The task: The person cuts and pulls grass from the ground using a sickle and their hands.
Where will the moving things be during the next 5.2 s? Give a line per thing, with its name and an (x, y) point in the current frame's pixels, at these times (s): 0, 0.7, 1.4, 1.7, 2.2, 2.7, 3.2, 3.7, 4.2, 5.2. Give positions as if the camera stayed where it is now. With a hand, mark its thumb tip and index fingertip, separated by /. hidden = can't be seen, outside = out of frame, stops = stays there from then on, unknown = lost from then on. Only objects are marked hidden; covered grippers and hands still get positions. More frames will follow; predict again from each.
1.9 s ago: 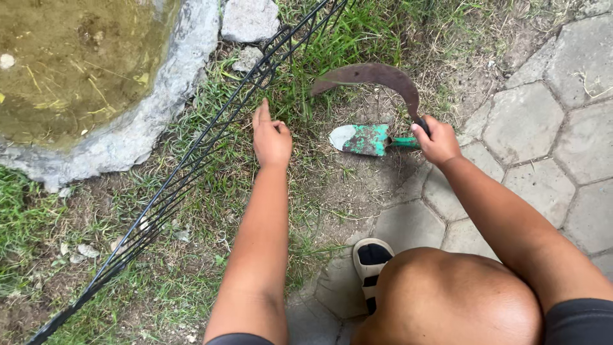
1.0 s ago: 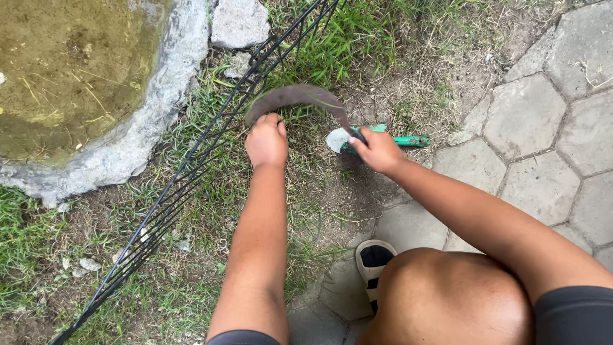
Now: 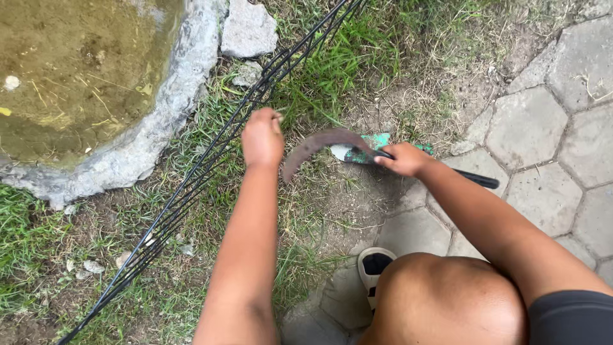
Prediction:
rusty sickle with black handle: (352, 140) (386, 94) (365, 93) (354, 100) (345, 116) (395, 97) (366, 110) (362, 133) (404, 99) (344, 112)
left hand: (274, 122)/(275, 120) (291, 126)/(274, 97) (284, 124)/(281, 121) (286, 123)/(281, 122) (282, 120)/(281, 118) (286, 147)/(280, 133) (299, 147)/(300, 145) (288, 140)/(290, 137) (293, 158)/(278, 131) (308, 142)/(307, 135)
right hand: (372, 157)/(379, 153) (397, 128)/(406, 134) (376, 129)/(386, 133) (371, 130)/(378, 137) (364, 143)/(372, 144) (402, 137)/(406, 144) (380, 142)/(386, 148) (384, 159)/(386, 156) (411, 139)/(417, 149) (360, 145)/(369, 146)

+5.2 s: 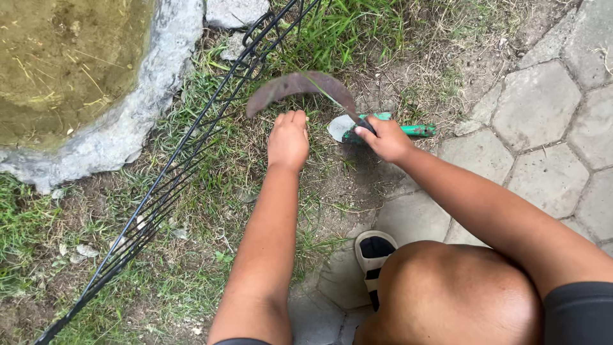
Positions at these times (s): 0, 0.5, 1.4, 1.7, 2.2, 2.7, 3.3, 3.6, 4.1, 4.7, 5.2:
rusty sickle with black handle: (342, 96) (406, 89) (369, 100) (392, 117) (394, 106) (380, 112) (342, 130) (387, 138) (391, 115) (384, 122) (353, 110)
left hand: (304, 128)/(303, 120) (270, 166)/(268, 164) (316, 120)/(323, 121) (303, 128)/(310, 132) (241, 184)/(231, 182) (305, 161)/(278, 143) (298, 157)/(301, 158) (284, 158)/(290, 157) (278, 197)/(260, 178) (291, 230)/(297, 219) (255, 152)/(244, 137)
right hand: (358, 131)/(368, 132) (411, 132)/(414, 137) (381, 137)/(392, 140) (406, 149)/(409, 143) (402, 145)/(409, 144) (390, 149)/(397, 149) (365, 157)/(373, 152) (410, 161)/(418, 158) (406, 148)/(416, 151) (399, 154)/(410, 156) (366, 151)/(373, 150)

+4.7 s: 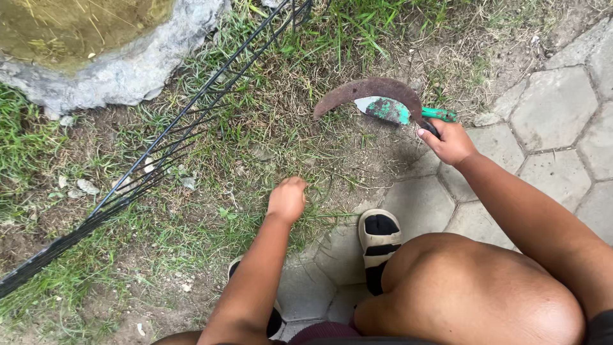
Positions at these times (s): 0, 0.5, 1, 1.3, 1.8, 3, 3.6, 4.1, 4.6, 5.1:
rusty sickle with black handle: (410, 99) (382, 80) (387, 110) (393, 107) (394, 133) (389, 205) (374, 171) (365, 243) outside (601, 342)
left hand: (298, 194)/(306, 184) (279, 105)/(270, 89) (289, 128)/(290, 128) (302, 184)/(306, 175) (292, 219)/(296, 206) (277, 293)/(272, 249) (252, 241)/(245, 198) (331, 330)/(339, 309) outside/(495, 331) outside
right hand: (419, 132)/(428, 136) (388, 123)/(395, 124) (404, 140)/(415, 142) (409, 142)/(421, 144) (448, 167)/(443, 147) (445, 236)/(446, 220) (422, 205)/(419, 187) (419, 276)/(418, 258) (604, 316)/(598, 298) outside

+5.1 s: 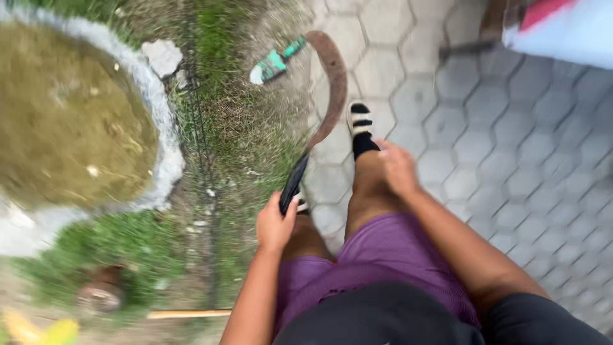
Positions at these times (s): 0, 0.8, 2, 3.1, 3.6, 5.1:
rusty sickle with black handle: (332, 113) (333, 178) (289, 171) (363, 57) outside outside
blue bucket with white lid: (386, 203) (390, 201) (345, 111) (345, 126) stops
left hand: (296, 200)/(286, 200) (303, 224)/(294, 227) (280, 228)/(274, 231) (342, 172)/(330, 148) (288, 89)/(284, 79) (309, 56)/(307, 44)
right hand: (382, 154)/(378, 143) (372, 216)/(380, 210) (357, 135)/(360, 136) (337, 144)/(336, 136) outside/(355, 3) outside

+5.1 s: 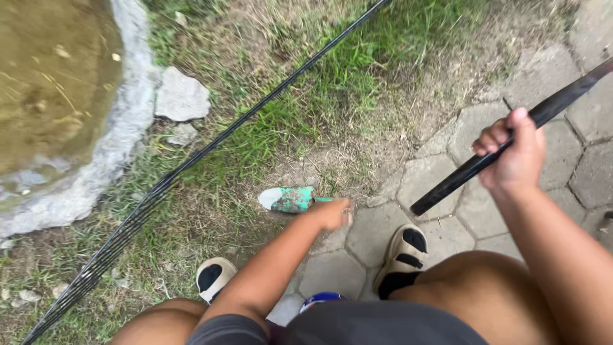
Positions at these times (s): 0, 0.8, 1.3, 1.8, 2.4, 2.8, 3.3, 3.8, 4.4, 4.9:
rusty sickle with black handle: (579, 86) (393, 149) (315, 154) (312, 147) (291, 151) (295, 159) (313, 170) (285, 162) (353, 134) (335, 160)
left hand: (349, 218)/(355, 203) (249, 176)/(242, 148) (226, 171)/(221, 165) (231, 179)/(231, 179) (231, 172)/(234, 174) (233, 171)/(238, 173) (230, 179)/(232, 181) (233, 202)/(232, 202) (255, 223)/(252, 212) (250, 214)/(244, 205)
right hand: (519, 114)/(513, 136) (415, 210)/(436, 208) (344, 206)/(361, 207) (332, 195)/(345, 204) (315, 190)/(334, 193) (321, 196)/(337, 198) (337, 204)/(352, 204) (317, 205)/(335, 205) (373, 193)/(387, 182) (366, 198)/(377, 185)

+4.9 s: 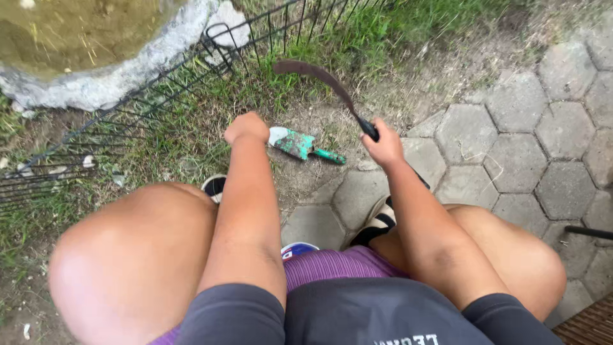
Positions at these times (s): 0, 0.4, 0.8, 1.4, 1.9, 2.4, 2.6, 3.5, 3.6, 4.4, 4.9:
rusty sickle with black handle: (342, 93) (342, 98) (342, 100) (309, 101) (347, 103) (364, 101) (359, 103) (349, 105) (346, 108) (352, 119) (366, 108)
left hand: (259, 126)/(254, 123) (258, 116)/(255, 116) (257, 99)/(267, 109) (257, 111)/(262, 117) (243, 124)/(239, 126) (272, 104)/(266, 106) (276, 101)/(281, 116) (285, 106)/(283, 120) (285, 115)/(281, 122) (272, 117)/(271, 125) (253, 118)/(245, 98)
right hand: (362, 132)/(372, 125) (352, 134)/(362, 138) (349, 133)/(360, 136) (326, 130)/(337, 138) (355, 135)/(359, 143) (367, 138)/(371, 143) (363, 138)/(369, 144) (356, 134)/(365, 141) (355, 137)/(365, 144) (360, 145)/(369, 152) (368, 141)/(373, 150)

